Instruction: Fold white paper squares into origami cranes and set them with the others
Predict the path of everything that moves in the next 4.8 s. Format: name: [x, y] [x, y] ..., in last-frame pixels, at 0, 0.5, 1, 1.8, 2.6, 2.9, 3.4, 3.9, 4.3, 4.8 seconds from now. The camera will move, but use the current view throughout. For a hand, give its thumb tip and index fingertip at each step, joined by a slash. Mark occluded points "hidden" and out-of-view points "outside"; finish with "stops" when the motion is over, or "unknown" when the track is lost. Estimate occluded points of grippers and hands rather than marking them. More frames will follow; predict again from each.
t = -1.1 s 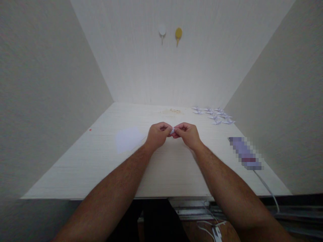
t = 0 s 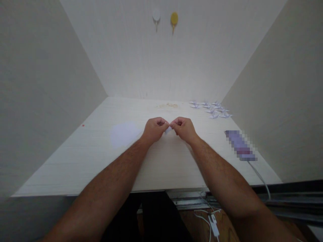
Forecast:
right hand: [170, 124]/[172, 127] [170, 125]/[170, 123] [175, 122]/[172, 123] [172, 125]/[171, 126] [171, 127]/[171, 128] [171, 126]/[171, 128] [173, 125]/[173, 127] [172, 123]/[174, 122] [175, 121]/[174, 121] [177, 125]/[171, 123]

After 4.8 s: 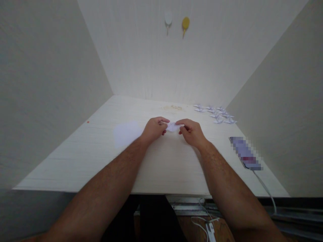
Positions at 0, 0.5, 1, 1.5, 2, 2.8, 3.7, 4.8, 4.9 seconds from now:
left hand: [168, 126]/[170, 123] [168, 130]/[171, 128] [167, 127]/[169, 126] [171, 127]/[168, 126] [172, 124]/[170, 120] [172, 122]/[169, 118] [177, 124]/[175, 123] stops
right hand: [181, 128]/[175, 125] [176, 136]/[173, 137] [176, 132]/[174, 133] [177, 129]/[177, 128] [177, 126]/[179, 120] [179, 122]/[181, 122] [178, 122]/[179, 122] stops

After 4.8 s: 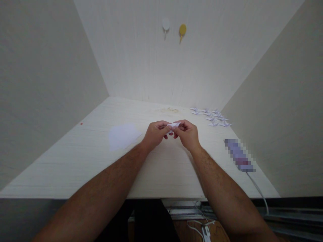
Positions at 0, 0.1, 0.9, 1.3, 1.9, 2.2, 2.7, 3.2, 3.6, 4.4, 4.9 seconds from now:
left hand: [173, 126]/[173, 128] [174, 127]/[174, 128] [174, 128]/[171, 130] [174, 128]/[171, 131] [173, 127]/[171, 130] [173, 126]/[170, 130] [172, 126]/[170, 130] [173, 127]/[170, 132] stops
right hand: [172, 127]/[174, 127] [173, 126]/[175, 127] [174, 125]/[175, 125] [177, 123]/[176, 124] [177, 123]/[179, 126] [173, 125]/[176, 128] [173, 126]/[175, 131] [177, 124]/[179, 126] [182, 123]/[180, 127] [173, 127]/[175, 128] [177, 123]/[177, 127]

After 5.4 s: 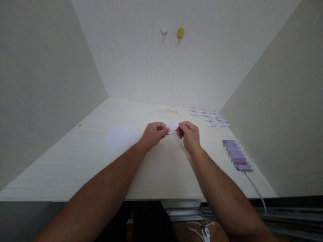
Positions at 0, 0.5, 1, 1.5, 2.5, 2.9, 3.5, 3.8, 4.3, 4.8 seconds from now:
left hand: [171, 129]/[167, 133] [170, 128]/[167, 132] [171, 127]/[168, 130] [173, 131]/[170, 133] [171, 131]/[168, 125] [171, 130]/[170, 128] [170, 130]/[168, 128] stops
right hand: [179, 124]/[178, 128] [173, 128]/[176, 129] [170, 130]/[175, 135] [175, 126]/[179, 131] [171, 130]/[173, 127] [172, 131]/[172, 129] [174, 132]/[172, 130] [173, 132]/[172, 129] [173, 128]/[174, 131] [171, 131]/[174, 134]

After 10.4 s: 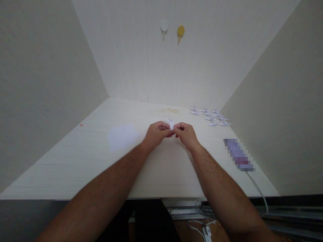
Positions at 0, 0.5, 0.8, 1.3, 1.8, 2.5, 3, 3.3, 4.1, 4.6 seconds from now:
partly folded white origami paper: [171, 124] [171, 124] [171, 124] [171, 125] [171, 126] [171, 129] [171, 130] [169, 132] [169, 129] [170, 129]
left hand: [174, 131]/[169, 129] [172, 131]/[169, 130] [172, 130]/[169, 130] [172, 130]/[168, 130] [168, 130]/[166, 130] [170, 130]/[172, 127] [168, 132]/[171, 126] [167, 133]/[171, 130] [171, 134]/[173, 123] [168, 129]/[169, 125]
right hand: [173, 130]/[174, 131] [172, 130]/[173, 131] [173, 129]/[174, 128] [173, 129]/[174, 131] [179, 125]/[179, 126] [174, 127]/[172, 128] [176, 128]/[172, 122] [174, 137]/[169, 135] [173, 133]/[173, 134] [172, 132]/[172, 132]

